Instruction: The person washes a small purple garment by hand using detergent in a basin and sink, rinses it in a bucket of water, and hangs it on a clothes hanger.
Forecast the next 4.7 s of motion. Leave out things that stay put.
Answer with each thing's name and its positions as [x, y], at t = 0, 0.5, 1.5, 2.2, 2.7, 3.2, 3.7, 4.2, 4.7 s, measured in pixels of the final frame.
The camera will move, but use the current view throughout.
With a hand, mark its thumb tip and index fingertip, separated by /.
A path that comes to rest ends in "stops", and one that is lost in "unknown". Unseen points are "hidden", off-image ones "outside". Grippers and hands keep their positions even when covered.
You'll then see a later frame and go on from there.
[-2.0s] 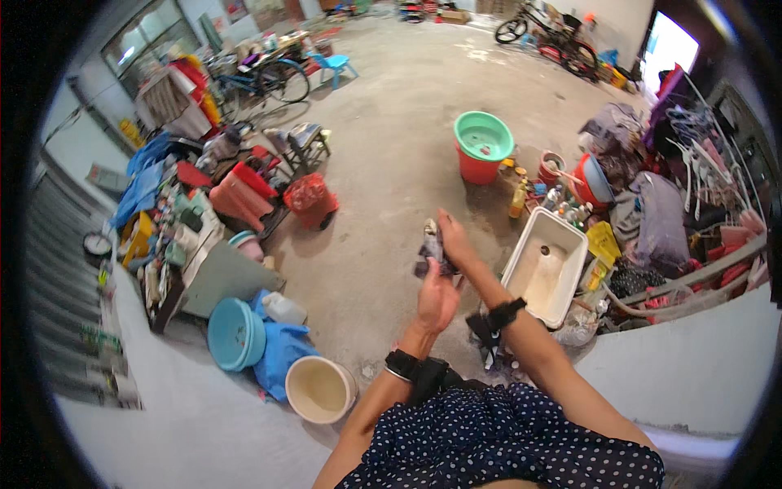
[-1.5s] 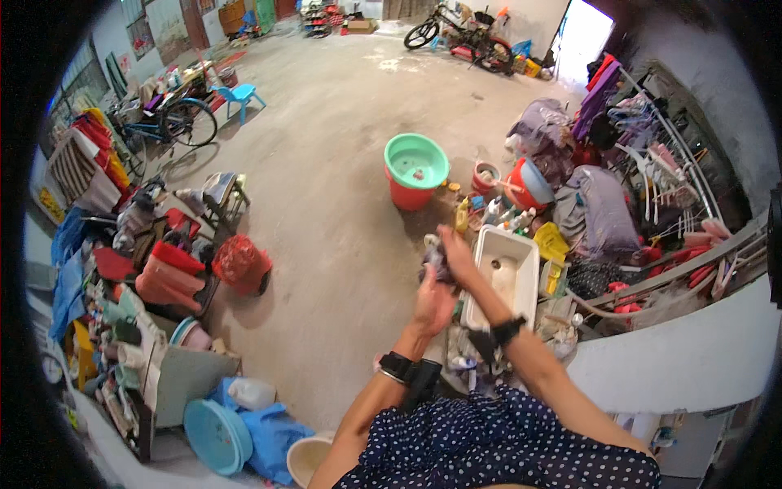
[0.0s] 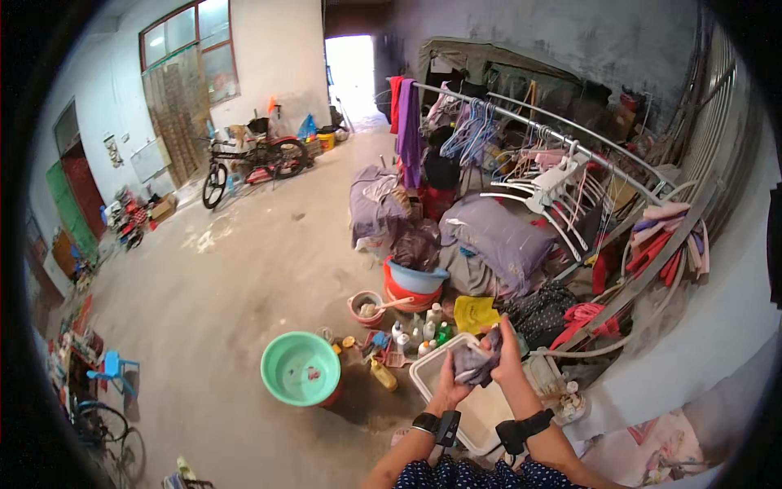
small purple garment: [477, 359] [468, 316] [549, 340] [548, 334] [539, 326] [535, 318] [527, 314] [534, 314] [540, 314]
left hand: [448, 350]/[474, 347] [462, 319]/[478, 311] [546, 321]/[566, 329] [543, 310]/[564, 328] [521, 291]/[533, 295] [528, 296]/[546, 311] [533, 299]/[543, 296] [536, 302]/[555, 305] [542, 306]/[554, 313]
right hand: [504, 319]/[486, 330] [466, 330]/[473, 318] [559, 322]/[559, 320] [563, 306]/[564, 307] [582, 338]/[567, 323] [537, 317]/[544, 311] [530, 312]/[543, 303] [544, 299]/[546, 292] [555, 299]/[551, 298]

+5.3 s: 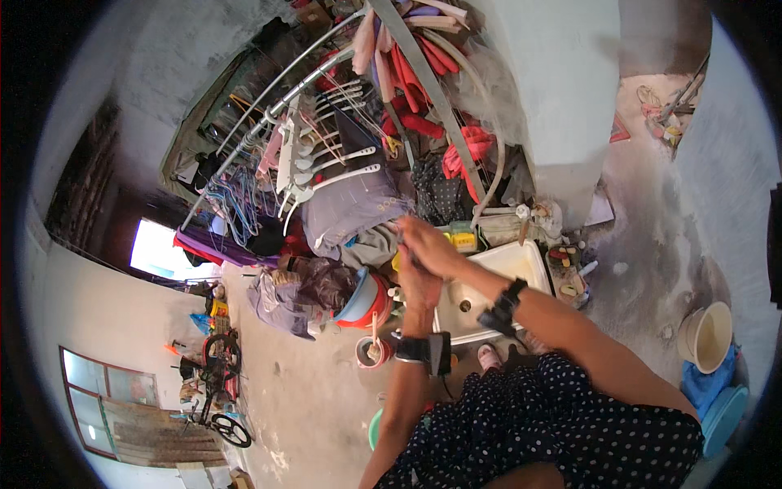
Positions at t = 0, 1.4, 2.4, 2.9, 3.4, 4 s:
small purple garment: [412, 257] [420, 265] [457, 271] [474, 273] [472, 277] [481, 260]
left hand: [401, 247]/[416, 229] [396, 266]/[413, 250] [417, 269]/[427, 255] [457, 264]/[470, 258] [464, 272]/[477, 258] [471, 277]/[490, 253]
right hand: [406, 232]/[403, 221] [420, 258]/[414, 243] [418, 273]/[412, 260] [480, 278]/[474, 265] [474, 294]/[466, 280] [469, 256]/[471, 243]

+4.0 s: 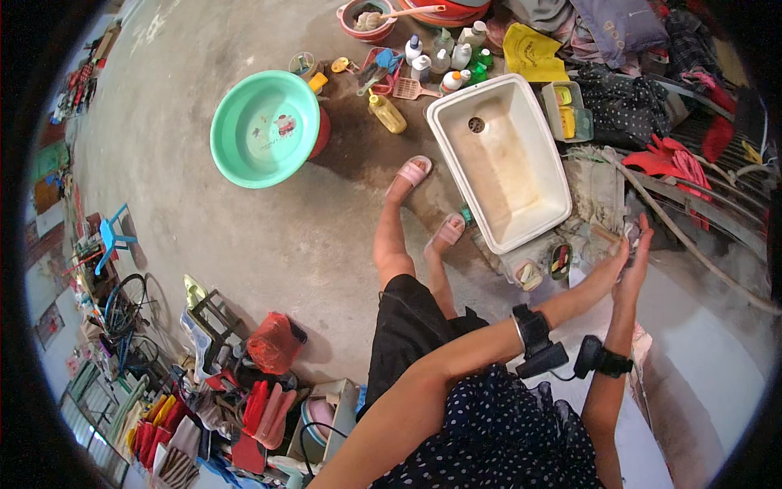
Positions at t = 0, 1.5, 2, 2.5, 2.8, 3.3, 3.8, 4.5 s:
small purple garment: [631, 242] [538, 222] [546, 220] [543, 228] [543, 234] [536, 239] [540, 236] [544, 246]
left hand: [622, 240]/[629, 246] [510, 233]/[516, 222] [348, 175]/[341, 168] [331, 155]/[316, 152] [331, 145]/[316, 143] [356, 172]/[356, 186] [347, 166]/[373, 171] [397, 148]/[398, 150]
right hand: [643, 233]/[642, 218] [554, 214]/[543, 205] [563, 215]/[550, 204] [558, 221]/[551, 212] [558, 226]/[551, 219] [552, 233]/[544, 224] [557, 230]/[544, 221] [562, 243]/[550, 232]

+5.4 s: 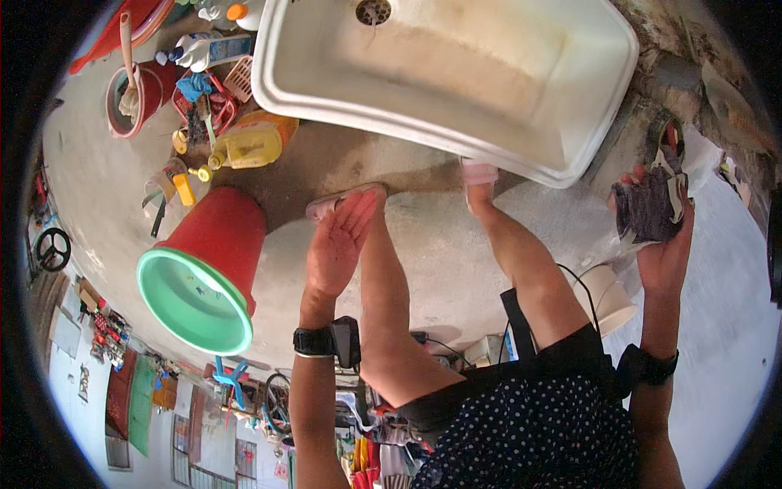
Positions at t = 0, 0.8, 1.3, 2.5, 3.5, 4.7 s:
small purple garment: [650, 203] [651, 212] [654, 220] [645, 230] [668, 272] [626, 331]
left hand: [331, 211]/[361, 193] [434, 267]/[443, 269] [446, 258]/[467, 259] [396, 246]/[395, 242] [393, 317]/[409, 305] [241, 366]/[255, 343]
right hand: [684, 194]/[655, 168] [685, 194]/[653, 171] [684, 204]/[656, 176] [678, 216]/[651, 193] [705, 258]/[674, 229] [661, 317]/[651, 296]

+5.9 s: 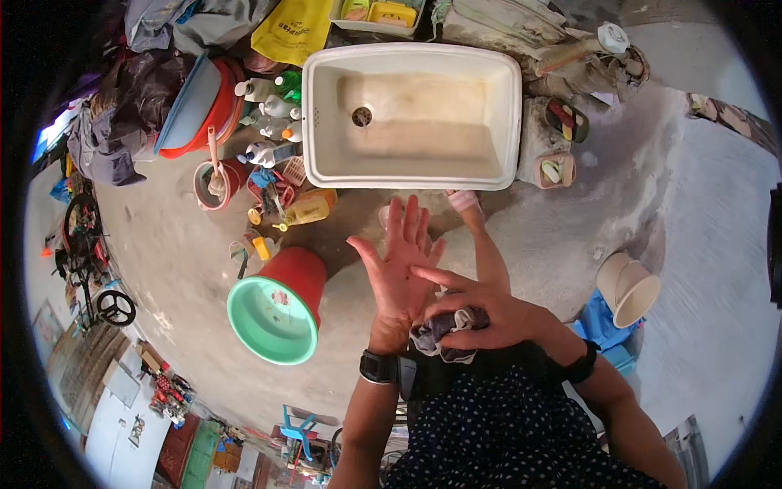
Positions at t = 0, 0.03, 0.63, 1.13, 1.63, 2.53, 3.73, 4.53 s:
small purple garment: [450, 333] [451, 331] [507, 269] [537, 237] [548, 187] outside [460, 139] [491, 141]
left hand: [343, 242]/[399, 199] [346, 241]/[399, 198] [360, 232]/[400, 199] [422, 216]/[413, 195] [541, 180]/[529, 157] [467, 3]/outside [339, 226]/[366, 193] [455, 125]/[483, 128]
right hand: [450, 340]/[430, 320] [451, 339]/[430, 320] [524, 247]/[487, 251] [560, 202]/[501, 205] [577, 196]/[552, 172] [539, 3]/outside [618, 2]/[548, 36] [459, 79]/[488, 101]

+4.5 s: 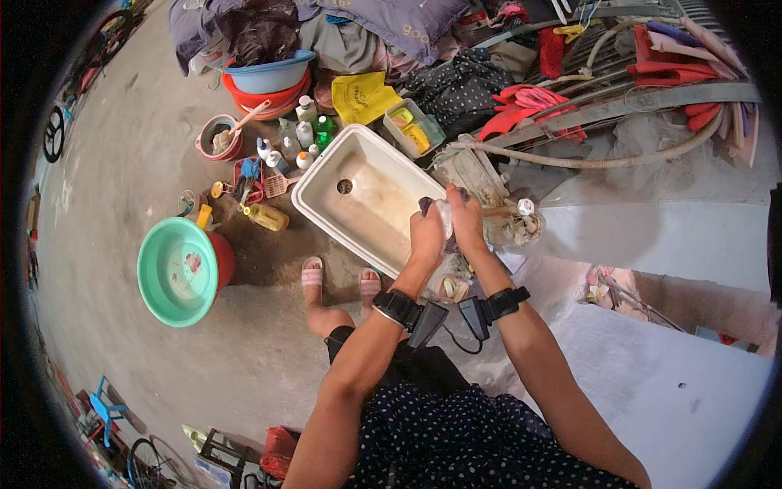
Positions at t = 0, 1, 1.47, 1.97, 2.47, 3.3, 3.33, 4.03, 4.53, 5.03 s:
small purple garment: [445, 218] [454, 192] [450, 192] [438, 196] [432, 196] [476, 210] [479, 209] [443, 218] [436, 208] [428, 223]
left hand: [437, 200]/[445, 210] [447, 180]/[449, 189] [443, 189]/[455, 201] [392, 180]/[405, 183] [381, 181]/[387, 185] [453, 224]/[433, 191] [457, 222]/[439, 193] [437, 206]/[447, 213] [435, 207]/[449, 212] [443, 229]/[433, 215]
right hand: [450, 184]/[451, 204] [459, 171]/[451, 174] [451, 175]/[454, 188] [493, 171]/[473, 181] [501, 180]/[487, 191] [519, 172]/[484, 168] [521, 172]/[486, 168] [439, 180]/[447, 193] [426, 221]/[438, 228] [468, 208]/[442, 223]

